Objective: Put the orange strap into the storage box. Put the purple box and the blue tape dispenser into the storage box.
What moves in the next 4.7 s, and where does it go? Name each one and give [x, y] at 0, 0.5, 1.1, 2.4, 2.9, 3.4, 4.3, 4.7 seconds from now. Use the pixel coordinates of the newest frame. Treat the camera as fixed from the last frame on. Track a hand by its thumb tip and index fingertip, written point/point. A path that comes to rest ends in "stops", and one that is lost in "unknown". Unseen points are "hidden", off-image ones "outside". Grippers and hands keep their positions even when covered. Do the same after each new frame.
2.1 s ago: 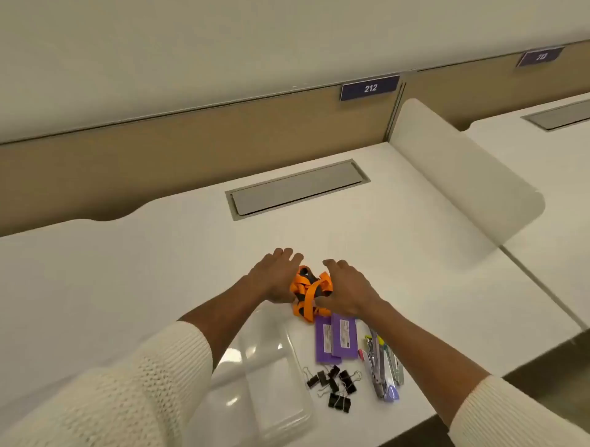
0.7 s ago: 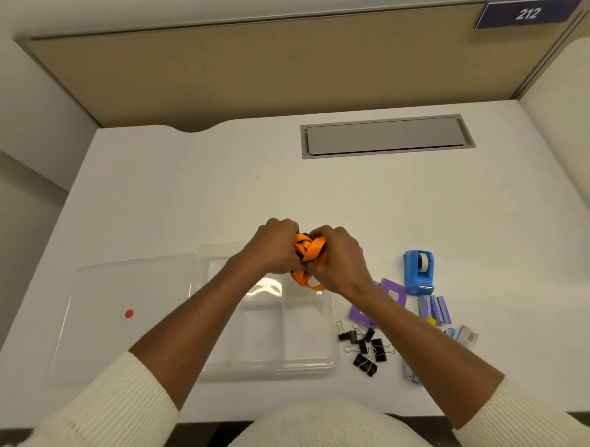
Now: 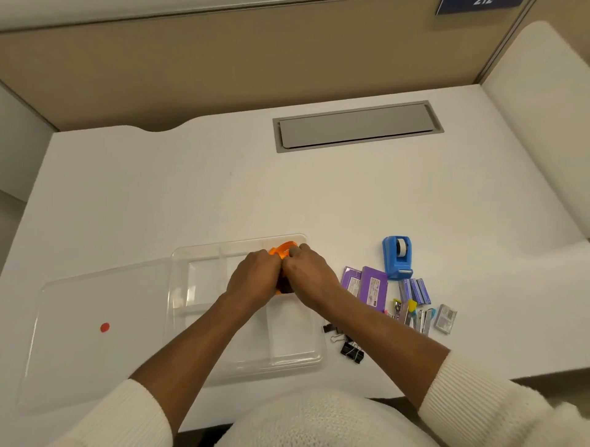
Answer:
orange strap bundle: [283, 261] [290, 271] [289, 263] [289, 269] stops
flat purple boxes: [365, 288] [365, 288] [365, 288] [375, 289] [363, 267] [225, 248] [212, 279] [201, 280]
blue tape dispenser: [397, 256] [397, 256] [397, 256] [397, 250] [396, 242] [304, 240] [236, 267] [241, 272]
left hand: [271, 274]/[271, 276] [279, 261]/[279, 256] [283, 277]/[281, 281] [381, 293]/[349, 260] [372, 273]/[354, 246] [231, 243]/[204, 219] [212, 277]/[190, 259] [288, 284]/[278, 273]
right hand: [291, 281]/[291, 276] [312, 255]/[297, 251] [300, 276]/[297, 285] [388, 261]/[410, 238] [387, 252]/[403, 231] [297, 247]/[310, 221] [223, 285]/[234, 258] [310, 297]/[316, 282]

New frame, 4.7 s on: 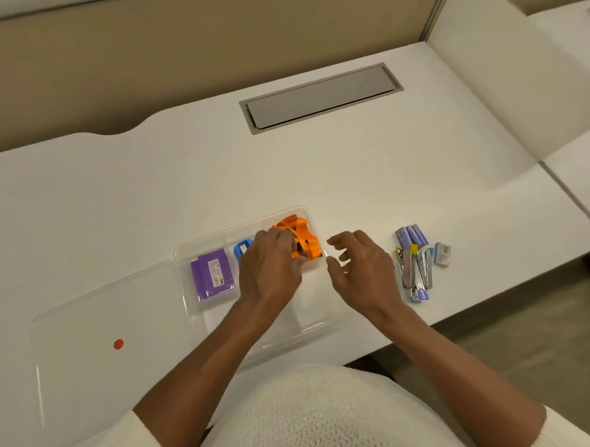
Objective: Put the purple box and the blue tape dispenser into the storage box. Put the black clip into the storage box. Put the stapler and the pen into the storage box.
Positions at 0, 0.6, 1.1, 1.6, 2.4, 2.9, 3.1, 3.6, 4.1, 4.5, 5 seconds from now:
bunch of black binder clips: [370, 292] [373, 294] [367, 272] [362, 257] [365, 251] [329, 232] [269, 270] [226, 326] [232, 326] stops
left hand: [305, 251]/[292, 243] [354, 296]/[361, 263] [355, 270]/[357, 259] [357, 262]/[354, 252] [360, 261]/[358, 251] [320, 240]/[320, 234] [266, 277]/[264, 272] [224, 344]/[219, 318] [219, 338]/[216, 314] [324, 288]/[309, 274] [426, 270]/[395, 255]
right hand: [328, 258]/[331, 243] [363, 314]/[375, 269] [364, 281]/[369, 267] [359, 267]/[365, 253] [369, 256]/[365, 250] [336, 243]/[331, 232] [281, 278]/[274, 268] [225, 337]/[214, 307] [242, 333]/[232, 309] [331, 291]/[332, 283] [421, 280]/[441, 258]

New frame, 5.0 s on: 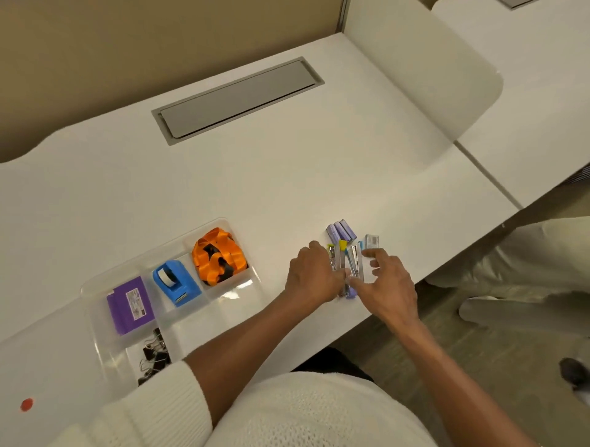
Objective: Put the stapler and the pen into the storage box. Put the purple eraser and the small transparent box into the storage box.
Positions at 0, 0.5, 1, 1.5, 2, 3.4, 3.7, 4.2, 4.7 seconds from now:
bunch of staplers and pens: [347, 265] [346, 264] [342, 266] [339, 266] [334, 260] [197, 331] [194, 325] stops
left hand: [348, 267]/[320, 255] [347, 257]/[323, 257] [343, 265]/[317, 261] [337, 268]/[317, 262] [325, 262]/[316, 256] [183, 346]/[178, 345] [201, 317]/[184, 311] [322, 249]/[311, 245] [354, 243]/[348, 228]
right hand: [346, 277]/[365, 251] [338, 280]/[349, 253] [334, 281]/[354, 258] [336, 274]/[348, 257] [335, 267]/[343, 244] [203, 339]/[201, 329] [233, 313]/[225, 312] [352, 254]/[360, 241] [373, 262]/[373, 234]

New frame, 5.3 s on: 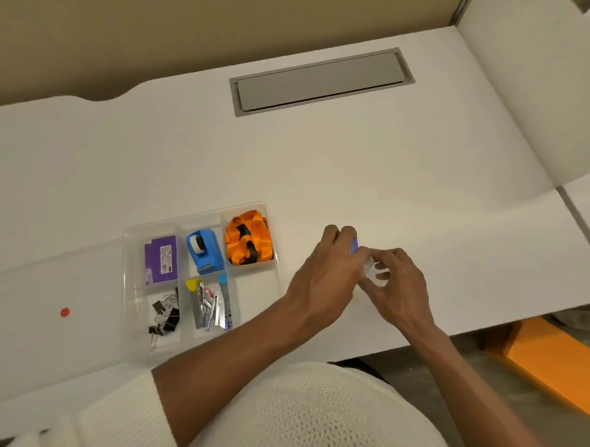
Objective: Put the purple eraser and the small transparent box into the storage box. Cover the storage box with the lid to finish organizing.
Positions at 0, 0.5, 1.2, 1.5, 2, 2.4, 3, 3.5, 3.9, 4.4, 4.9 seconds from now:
bunch of purple erasers: [353, 245] [257, 286] [256, 299] [250, 296] stops
small transparent box: [371, 267] [272, 280] [263, 294] hidden hidden hidden hidden hidden hidden hidden hidden
clear lid with red dot: [65, 312] [65, 312] [65, 312] [65, 312] [65, 312] [65, 312] [57, 314] [27, 319] [64, 289] [199, 274] [210, 268]
left hand: [347, 276]/[358, 252] [264, 303]/[266, 275] [247, 309]/[242, 281] [146, 303]/[136, 293] outside [20, 335]/outside outside outside outside [133, 292]/[109, 281] [160, 280]/[122, 275]
right hand: [352, 277]/[364, 255] [271, 295]/[269, 271] [265, 303]/[266, 287] [212, 307]/[208, 297] [63, 359]/[69, 324] [74, 349]/[89, 324] [11, 358]/[53, 310] [35, 333]/[62, 294] [53, 316]/[88, 260] [200, 295]/[236, 255] [223, 290]/[257, 255]

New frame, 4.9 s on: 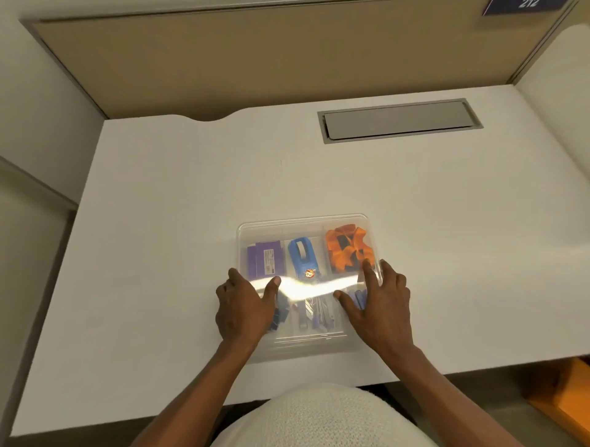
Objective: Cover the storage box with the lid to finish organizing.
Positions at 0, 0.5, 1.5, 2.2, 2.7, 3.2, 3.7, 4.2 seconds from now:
left hand: [278, 278]/[236, 271] [276, 282]/[230, 260] [304, 296]/[258, 248] [304, 290]/[254, 233] [304, 286]/[260, 230] [303, 285]/[262, 228] [300, 274]/[263, 228] [290, 315]/[252, 275]
right hand: [339, 291]/[366, 263] [346, 284]/[368, 256] [339, 282]/[359, 244] [329, 258]/[350, 219] [324, 260]/[351, 216] stops

